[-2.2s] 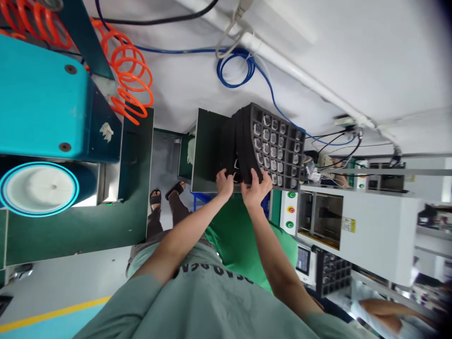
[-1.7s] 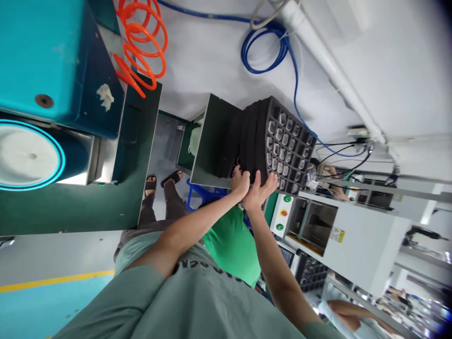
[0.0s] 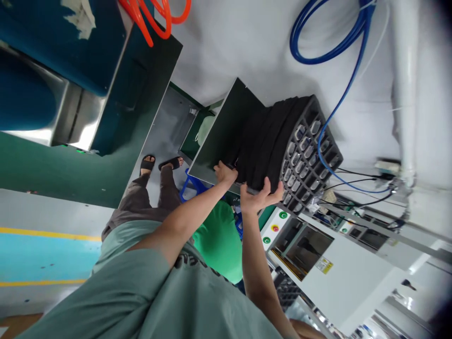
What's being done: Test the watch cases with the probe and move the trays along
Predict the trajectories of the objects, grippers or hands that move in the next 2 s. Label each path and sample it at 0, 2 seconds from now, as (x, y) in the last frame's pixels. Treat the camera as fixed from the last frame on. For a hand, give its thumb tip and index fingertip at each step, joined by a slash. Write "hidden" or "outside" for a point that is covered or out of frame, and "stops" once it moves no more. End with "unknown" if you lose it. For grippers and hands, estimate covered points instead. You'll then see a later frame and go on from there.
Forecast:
thick stack of black foam trays with silver watch cases: (298, 153) (345, 175)
left hand: (234, 170)/(221, 163) (275, 136)/(270, 142)
right hand: (248, 184)/(265, 179) (318, 212)/(302, 198)

